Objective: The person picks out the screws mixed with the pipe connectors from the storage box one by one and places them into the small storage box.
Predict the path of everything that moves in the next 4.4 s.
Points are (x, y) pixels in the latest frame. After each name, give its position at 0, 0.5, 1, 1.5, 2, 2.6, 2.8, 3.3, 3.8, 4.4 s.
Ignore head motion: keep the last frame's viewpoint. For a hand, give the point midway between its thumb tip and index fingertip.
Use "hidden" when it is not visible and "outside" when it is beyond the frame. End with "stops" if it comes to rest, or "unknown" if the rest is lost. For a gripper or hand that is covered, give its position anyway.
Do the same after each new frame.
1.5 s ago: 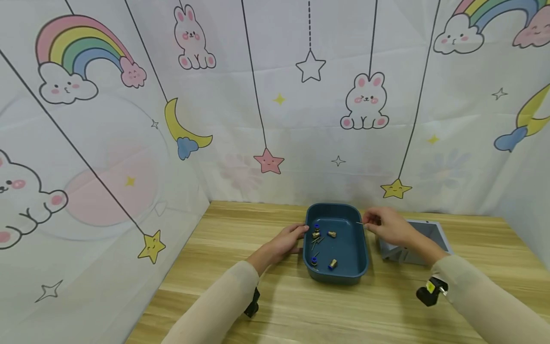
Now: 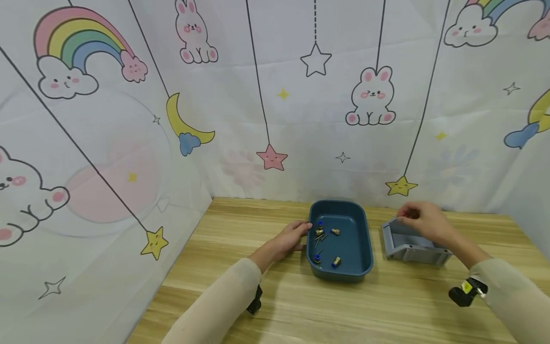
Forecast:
thin metal screw: (395, 218) (400, 218) (407, 222) (410, 224) (409, 226) hidden hidden hidden hidden hidden
right hand: (390, 218) (394, 218) (402, 223) (403, 225) (402, 225) (396, 225) (389, 223) (376, 221) (367, 220) (361, 221)

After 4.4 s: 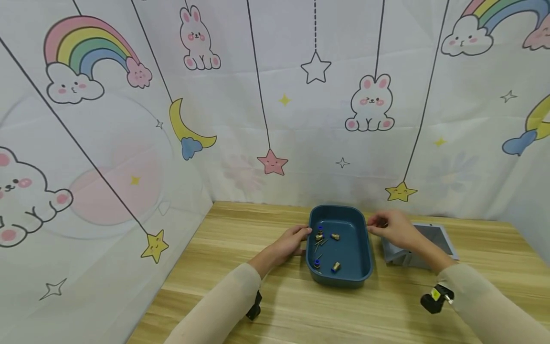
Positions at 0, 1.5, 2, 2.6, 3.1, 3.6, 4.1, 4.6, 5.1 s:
right hand: (360, 226) (335, 230) (326, 232) (319, 235) (315, 240) (313, 246) (314, 251) (315, 254) (316, 255)

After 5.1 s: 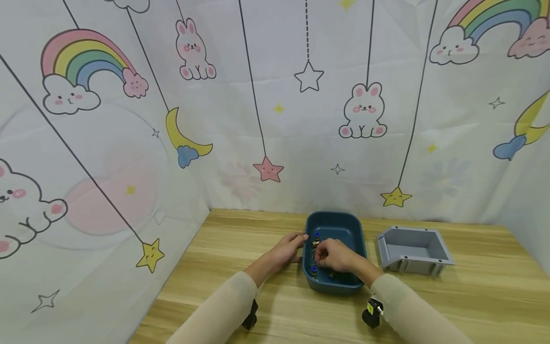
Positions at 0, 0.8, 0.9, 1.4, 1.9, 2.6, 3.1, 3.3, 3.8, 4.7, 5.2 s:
thin metal screw: (315, 256) (315, 256) (314, 256) (314, 259) (314, 259) (313, 256) (313, 252) (312, 250) (312, 249) (318, 246) (325, 246)
right hand: (313, 262) (313, 260) (313, 259) (313, 260) (313, 258) (312, 257) (311, 253) (310, 251) (310, 250) (316, 246) (323, 246)

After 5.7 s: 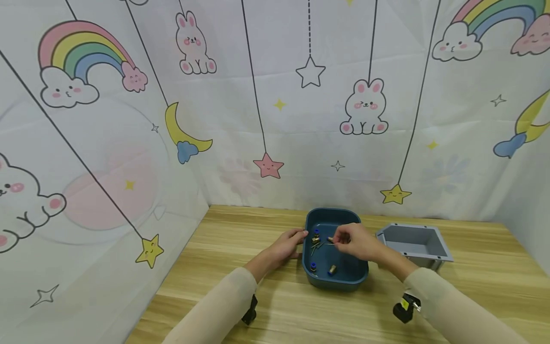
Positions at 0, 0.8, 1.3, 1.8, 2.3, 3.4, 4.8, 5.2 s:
thin metal screw: (331, 244) (342, 242) (347, 239) (355, 234) (365, 230) (381, 226) (403, 228) (394, 249)
right hand: (330, 244) (339, 241) (345, 239) (353, 234) (361, 230) (377, 226) (399, 229) (397, 230)

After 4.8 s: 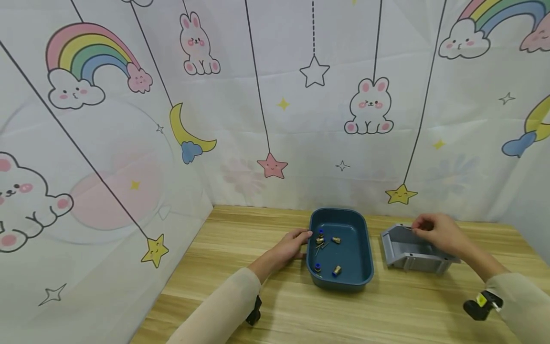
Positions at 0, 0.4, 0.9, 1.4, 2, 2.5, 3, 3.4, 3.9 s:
thin metal screw: (409, 228) (398, 251) stops
right hand: (404, 229) (402, 230) (394, 229) (380, 227) (362, 227) (351, 229) (344, 230) (340, 231) (334, 233)

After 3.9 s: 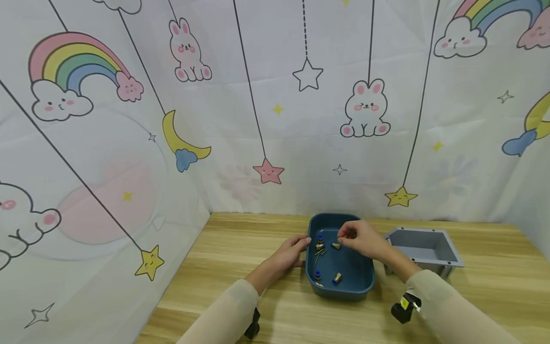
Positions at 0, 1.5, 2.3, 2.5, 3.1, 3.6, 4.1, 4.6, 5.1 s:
right hand: (333, 238) (323, 237) (318, 242) (318, 243) (317, 244) (318, 247) (317, 251) stops

